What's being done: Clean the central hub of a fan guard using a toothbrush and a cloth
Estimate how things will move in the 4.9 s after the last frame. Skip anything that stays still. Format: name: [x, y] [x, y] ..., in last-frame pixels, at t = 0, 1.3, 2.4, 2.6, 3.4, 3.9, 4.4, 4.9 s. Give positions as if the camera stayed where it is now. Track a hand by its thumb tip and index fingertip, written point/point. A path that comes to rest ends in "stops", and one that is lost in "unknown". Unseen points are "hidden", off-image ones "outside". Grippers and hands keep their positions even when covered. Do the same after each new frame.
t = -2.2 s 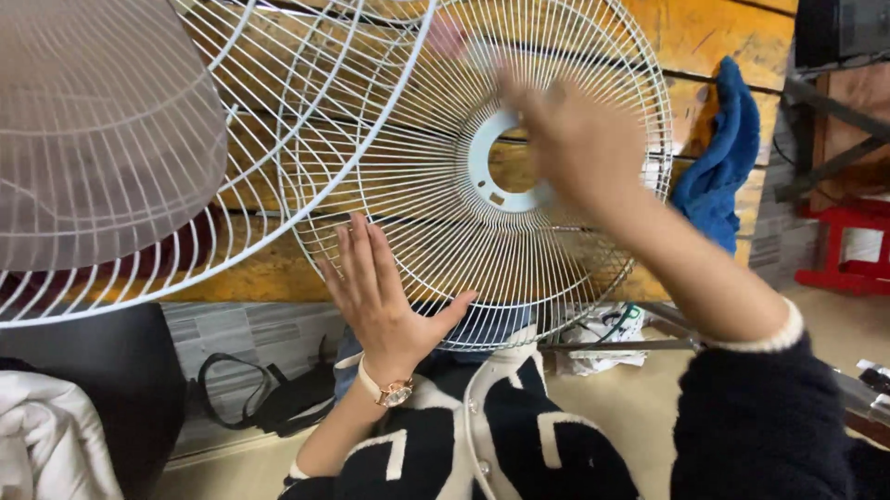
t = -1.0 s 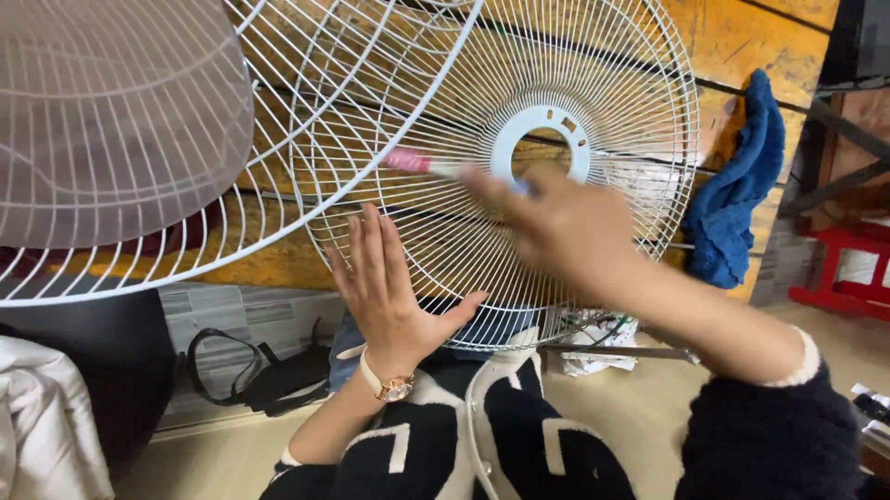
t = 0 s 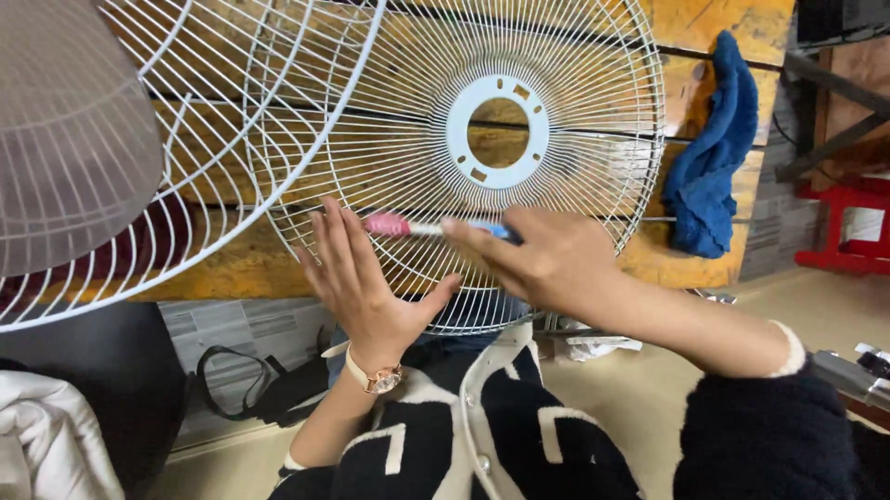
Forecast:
white wire fan guard with ring hub: [498, 132] [496, 136] [472, 125] [471, 105] [460, 84] stops
pink and blue toothbrush: [452, 231] [441, 211] [659, 238] [660, 220] [677, 190] [650, 184] stops
blue cloth: [715, 150] [715, 150] [715, 150] [715, 150] [715, 150] [709, 161] [758, 293] [605, 229]
left hand: [465, 271]/[354, 213] [461, 274]/[339, 221] [403, 317]/[418, 299] [393, 292]/[410, 272] [448, 312]/[411, 244] [441, 307]/[413, 245] [456, 286]/[434, 242] [496, 253]/[492, 205]
right hand: [469, 225]/[455, 195] [460, 209]/[447, 181] [645, 256]/[636, 235] [640, 238]/[627, 223] [650, 220]/[686, 188] [678, 212]/[715, 184] [822, 327]/[852, 287] [596, 227]/[617, 204]

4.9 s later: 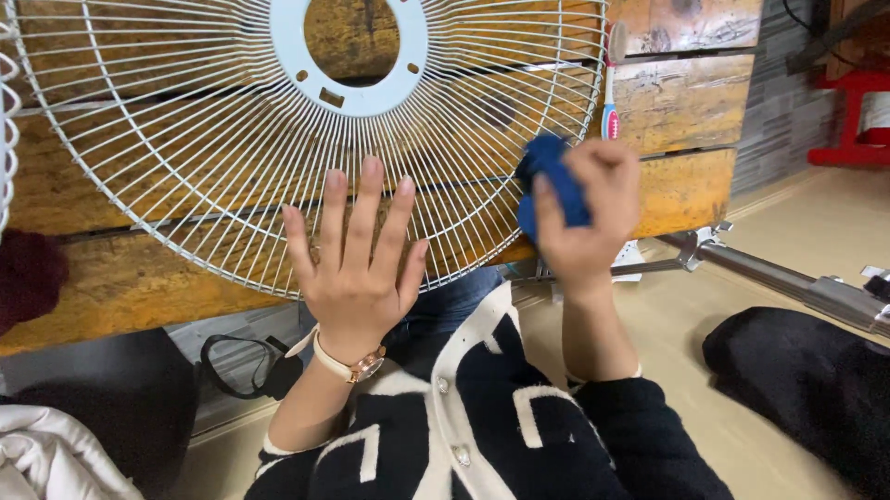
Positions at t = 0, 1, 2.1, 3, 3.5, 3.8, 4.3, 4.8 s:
white wire fan guard with ring hub: [350, 39] [359, 42] [354, 36] [362, 44] [368, 39] [372, 15] [364, 19] [365, 17]
blue cloth: [551, 187] [548, 235] [490, 222] [496, 260] [496, 228] [511, 192] [493, 228] [478, 220]
left hand: [428, 233]/[410, 181] [402, 237]/[407, 175] [399, 227]/[403, 167] [402, 228]/[408, 174] [415, 301]/[399, 230] [414, 279]/[381, 213] [434, 262]/[376, 198] [399, 220]/[380, 206]
right hand: [540, 186]/[559, 157] [535, 242]/[533, 224] [477, 240]/[466, 215] [478, 270]/[467, 256] [481, 236]/[481, 215] [494, 205]/[495, 181] [471, 231]/[479, 206] [464, 222]/[461, 204]

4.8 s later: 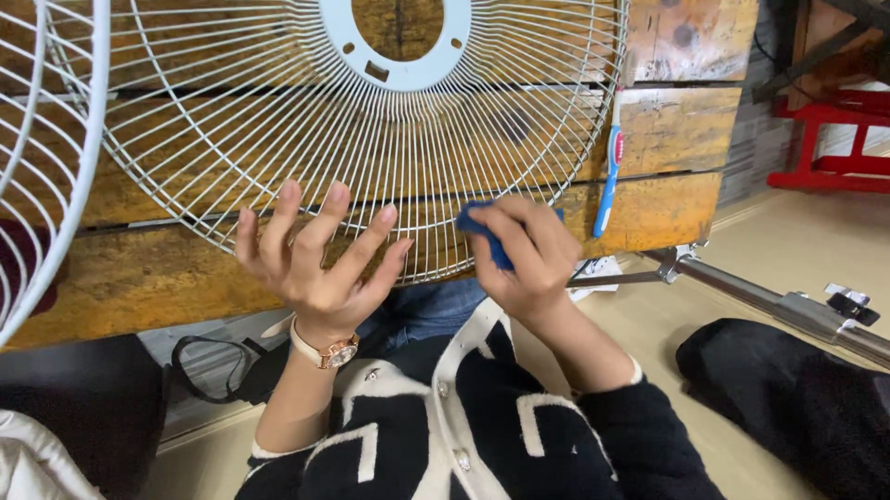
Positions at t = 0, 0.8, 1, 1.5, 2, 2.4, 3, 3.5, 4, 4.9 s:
blue cloth: [489, 231] [498, 254] [486, 225] [512, 259] [473, 247] [475, 259] [458, 241] [451, 251] [444, 252] [461, 274]
left hand: [412, 226]/[395, 212] [407, 224]/[396, 210] [407, 221]/[396, 204] [411, 223]/[397, 205] [405, 218]/[394, 199] [401, 221]/[395, 205] [388, 221]/[396, 201] [388, 221]/[398, 202] [389, 222]/[400, 203] [375, 242]/[402, 203]
right hand: [479, 232]/[479, 214] [476, 262]/[472, 248] [468, 226]/[465, 210] [495, 268]/[509, 244] [461, 260]/[448, 238] [459, 273]/[445, 257] [450, 254]/[440, 231] [438, 260]/[429, 240] [428, 264]/[418, 243] [417, 287]/[405, 271]

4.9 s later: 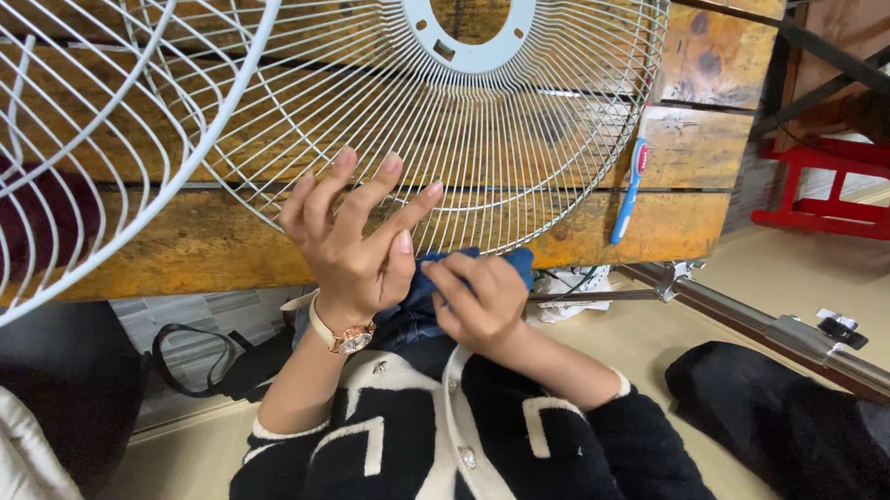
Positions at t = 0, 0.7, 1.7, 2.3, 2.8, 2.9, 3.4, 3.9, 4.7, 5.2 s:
white wire fan guard with ring hub: [469, 8] [473, 2] [496, 3] [501, 7] [499, 6] [494, 10] [497, 6] [503, 13] [510, 16] [495, 5]
pink and blue toothbrush: [640, 156] [640, 156] [697, 150] [703, 118] stops
blue cloth: [487, 267] [520, 293] [670, 230] [686, 258] [556, 209] [554, 216] [562, 214] [561, 214] [577, 236] [603, 261]
left hand: [412, 223]/[441, 188] [424, 218]/[440, 187] [471, 256]/[447, 198] [477, 264]/[452, 202] [499, 268]/[463, 189] [502, 265]/[481, 185] [496, 249]/[489, 177] [496, 249]/[493, 175] [490, 257]/[493, 182] [445, 277]/[454, 195]
right hand: [440, 277]/[432, 258] [514, 290]/[518, 277] [663, 184]/[673, 182] [697, 208]/[693, 202] [506, 228]/[521, 188] [489, 236]/[500, 200] [502, 212]/[512, 201] [502, 199]/[510, 193] [506, 242]/[513, 237] [595, 249]/[621, 217]

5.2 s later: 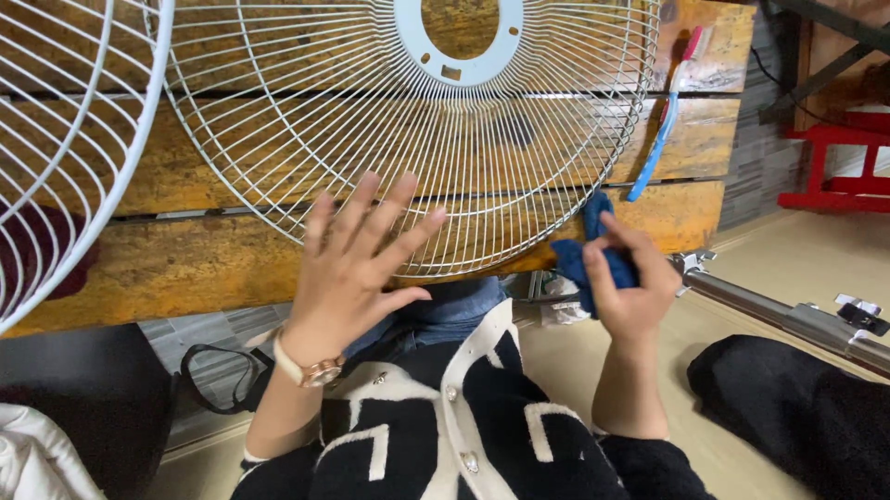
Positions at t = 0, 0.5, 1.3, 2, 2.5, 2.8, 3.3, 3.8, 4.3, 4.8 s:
white wire fan guard with ring hub: [459, 22] [460, 24] [441, 31] [446, 35] stops
blue cloth: [592, 261] [577, 253] [537, 204] [541, 225] [536, 224] [543, 249] [543, 251] [533, 240] [528, 221] [546, 234]
left hand: [436, 287]/[435, 207] [409, 268]/[359, 163] [454, 233]/[456, 185] [433, 229]/[460, 195] stops
right hand: [584, 250]/[606, 216] [537, 252]/[586, 184] [472, 228]/[492, 197] [485, 234]/[481, 220] [481, 231]/[481, 213] [482, 275]/[480, 255] [478, 282]/[477, 261] [475, 249]/[473, 235] [477, 215]/[479, 200] [477, 247]/[475, 233]

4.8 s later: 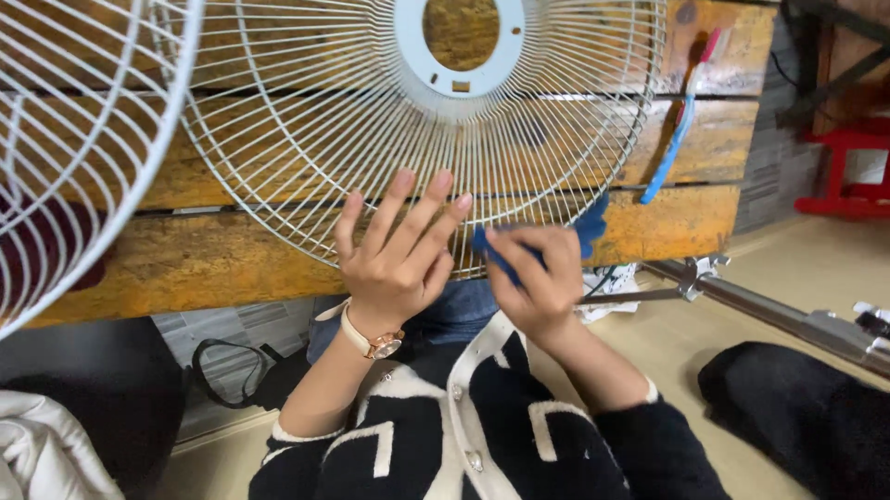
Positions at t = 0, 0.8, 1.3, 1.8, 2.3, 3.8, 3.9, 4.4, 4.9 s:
blue cloth: [559, 236] [552, 258] [545, 257] [544, 255] [591, 259] [564, 219] [567, 234] [566, 234] [565, 227]
left hand: [441, 231]/[474, 195] [430, 234]/[471, 196] [424, 237]/[453, 189] [424, 235]/[455, 188] [397, 236]/[385, 188] [448, 209]/[433, 162] [449, 213]/[435, 163] [449, 207]/[441, 161] [447, 205]/[440, 158]
right hand: [488, 248]/[486, 234] [469, 278]/[464, 267] [461, 277]/[455, 268] [457, 271]/[452, 257] [576, 232]/[584, 205] [483, 231]/[491, 208] [492, 251]/[496, 229] [494, 246]/[496, 237] [494, 232]/[497, 222]

